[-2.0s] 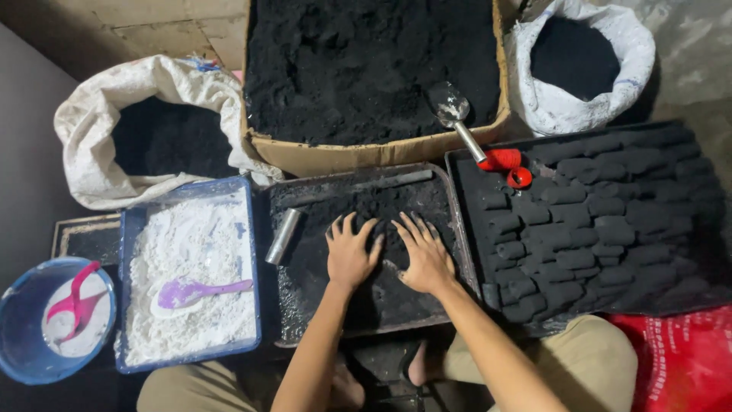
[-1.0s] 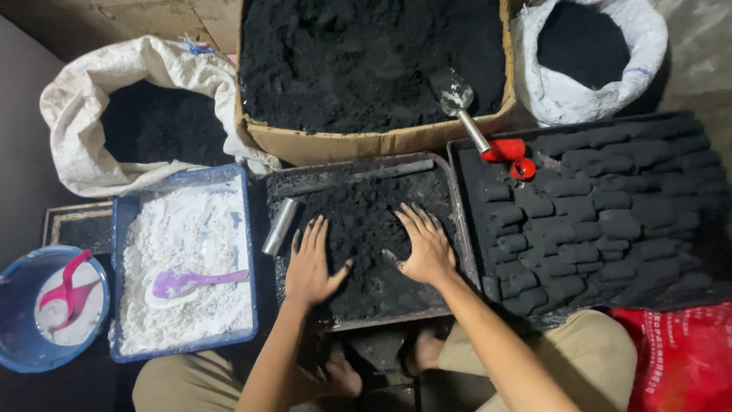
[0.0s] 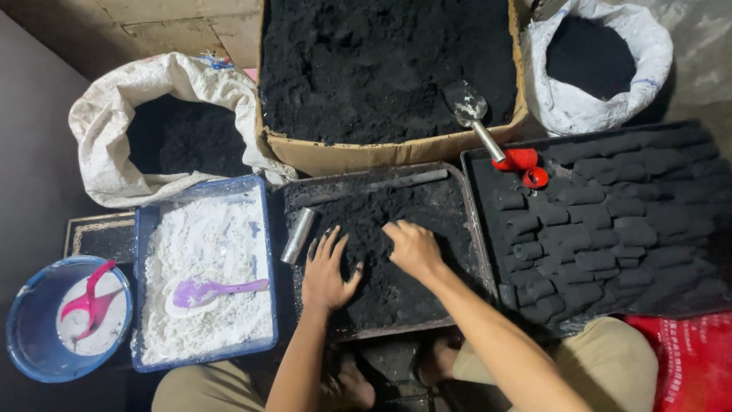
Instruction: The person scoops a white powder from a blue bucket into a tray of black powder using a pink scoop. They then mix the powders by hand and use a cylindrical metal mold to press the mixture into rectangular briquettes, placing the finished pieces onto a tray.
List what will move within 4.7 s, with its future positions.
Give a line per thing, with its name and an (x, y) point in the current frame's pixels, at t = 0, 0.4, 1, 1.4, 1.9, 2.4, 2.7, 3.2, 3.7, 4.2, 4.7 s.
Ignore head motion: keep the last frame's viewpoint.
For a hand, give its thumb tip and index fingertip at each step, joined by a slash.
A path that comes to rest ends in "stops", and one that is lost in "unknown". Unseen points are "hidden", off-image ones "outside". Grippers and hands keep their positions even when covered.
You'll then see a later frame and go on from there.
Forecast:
black charcoal powder mixture: (380, 254) (375, 256) (379, 257) (379, 262) (380, 258) (380, 256) (377, 257) (374, 253) (375, 251) (390, 236) (382, 237)
left hand: (362, 266)/(348, 237) (361, 267)/(348, 238) (361, 266)/(348, 238) (356, 269)/(347, 239) (356, 267)/(346, 241) (357, 267)/(346, 242) (356, 267)/(345, 242) (357, 267)/(345, 241) (369, 273)/(346, 227) (396, 235)/(391, 220) (370, 221)/(362, 223)
right hand: (394, 246)/(387, 233) (380, 268)/(373, 232) (395, 238)/(392, 219) (353, 257)/(347, 228) (372, 238)/(367, 218) (376, 258)/(372, 231) (382, 243)/(379, 222) (388, 261)/(409, 209) (388, 259)/(400, 217) (394, 265)/(402, 218) (392, 264)/(398, 220)

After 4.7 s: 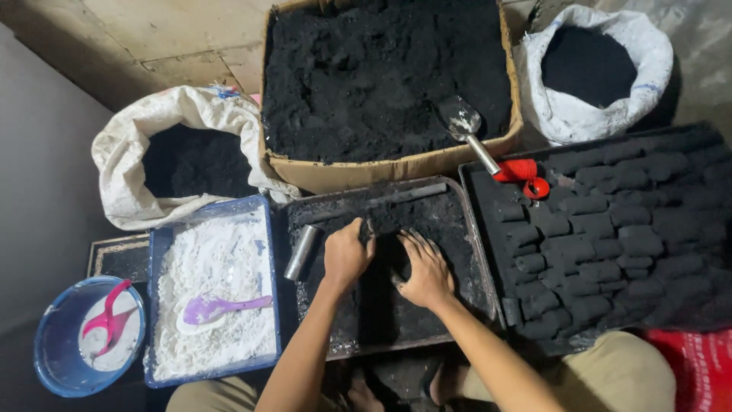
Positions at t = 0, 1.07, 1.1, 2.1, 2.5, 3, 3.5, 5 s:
black charcoal powder mixture: (382, 252) (382, 266) stops
left hand: (370, 237)/(362, 239) (352, 277)/(346, 250) (352, 277)/(346, 250) (353, 277)/(346, 249) (352, 278)/(345, 250) (351, 278)/(344, 249) (353, 279)/(345, 250) (347, 272)/(343, 251)
right hand: (394, 279)/(398, 235) (356, 264)/(352, 248) (360, 263)/(356, 250) (382, 270)/(376, 255) (400, 240)/(395, 233) (385, 255)/(392, 218) (352, 265)/(360, 225) (370, 251)/(365, 243)

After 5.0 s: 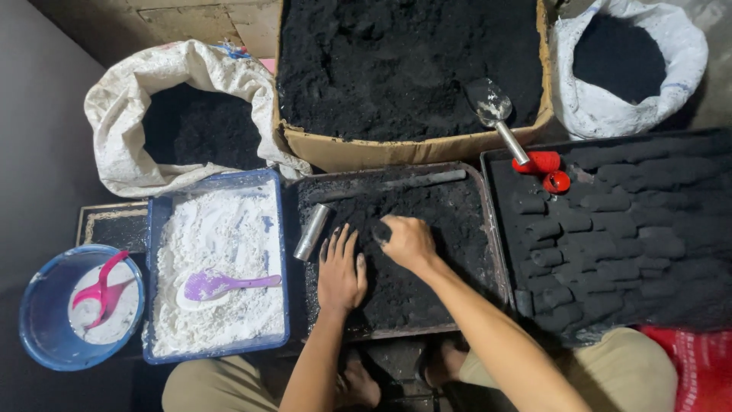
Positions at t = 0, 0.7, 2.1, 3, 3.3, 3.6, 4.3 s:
left hand: (362, 256)/(356, 233) (382, 265)/(364, 228) (379, 219)/(379, 206) (387, 221)/(389, 208) (396, 215)/(389, 227) (398, 226)/(385, 208) (391, 229)/(388, 211)
right hand: (384, 235)/(379, 226) (399, 266)/(409, 223) (403, 270)/(417, 227) (405, 269)/(418, 230) (407, 270)/(418, 229) (413, 272)/(419, 229) (417, 271)/(419, 229)

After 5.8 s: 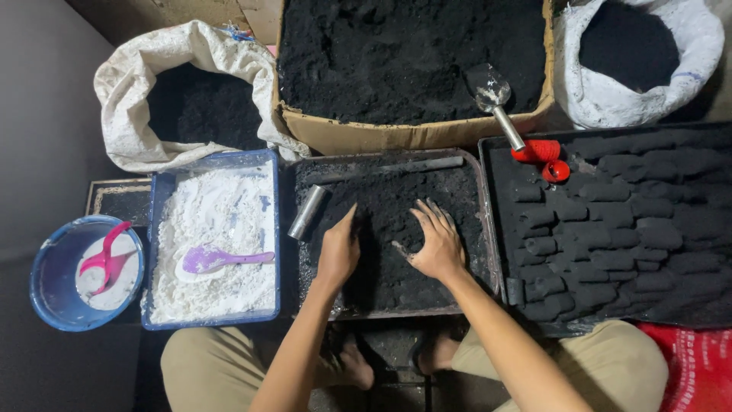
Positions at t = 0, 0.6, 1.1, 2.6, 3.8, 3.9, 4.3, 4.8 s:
left hand: (354, 236)/(354, 203) (362, 251)/(362, 243) (360, 244)/(357, 242) (383, 226)/(378, 216) (361, 232)/(348, 210) stops
right hand: (395, 244)/(411, 210) (397, 245)/(411, 212) (397, 245)/(411, 212) (401, 247)/(411, 213) (407, 221)/(401, 207) (407, 219)/(399, 197) (411, 211)/(408, 189) (408, 207)/(402, 206)

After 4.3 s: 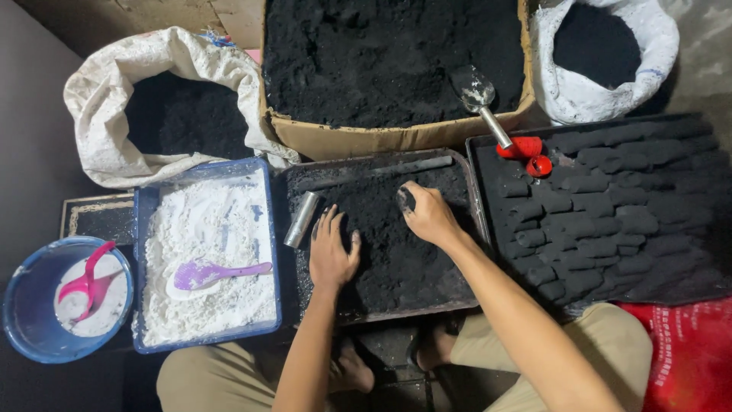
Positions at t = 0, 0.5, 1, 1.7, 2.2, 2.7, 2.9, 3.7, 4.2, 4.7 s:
black charcoal powder mixture: (382, 238) (384, 238) (382, 237) (382, 238) (381, 237) (382, 237) (381, 237) (379, 240) (387, 240) (399, 232)
left hand: (357, 234)/(343, 216) (357, 234)/(345, 216) (357, 234)/(344, 216) (358, 234)/(344, 216) (356, 233)/(344, 216) (356, 233)/(344, 216) (357, 233)/(344, 216) (357, 234)/(341, 211) (378, 243)/(351, 209) (394, 241)/(390, 217)
right hand: (408, 211)/(404, 189) (405, 208)/(399, 207) (402, 208)/(396, 203) (405, 219)/(399, 206) (405, 215)/(400, 203) (409, 209)/(401, 198) (408, 208)/(401, 200) (369, 240)/(366, 207) (397, 268)/(409, 207) (401, 264)/(414, 213)

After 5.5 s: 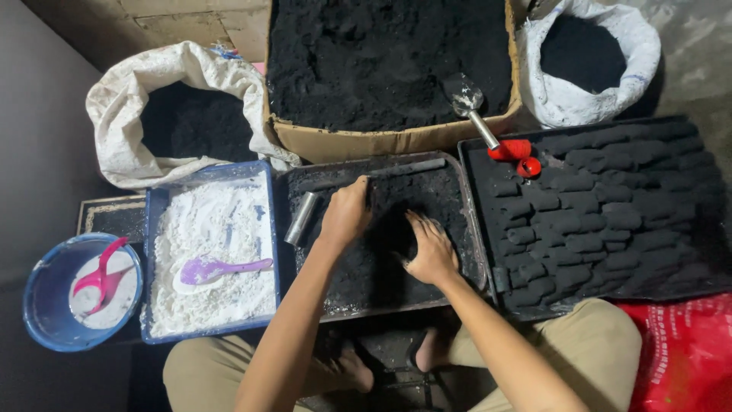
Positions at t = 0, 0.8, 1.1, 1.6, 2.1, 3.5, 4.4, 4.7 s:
left hand: (372, 200)/(368, 184) (366, 192)/(357, 205) (374, 197)/(364, 205) (370, 208)/(374, 197) (368, 200)/(366, 195) (374, 250)/(356, 215) (361, 253)/(348, 229) (361, 253)/(349, 229)
right hand: (399, 257)/(408, 214) (396, 256)/(408, 214) (398, 255)/(408, 215) (399, 253)/(409, 214) (398, 252)/(409, 215) (399, 252)/(412, 211) (391, 218)/(389, 205) (407, 199)/(403, 187)

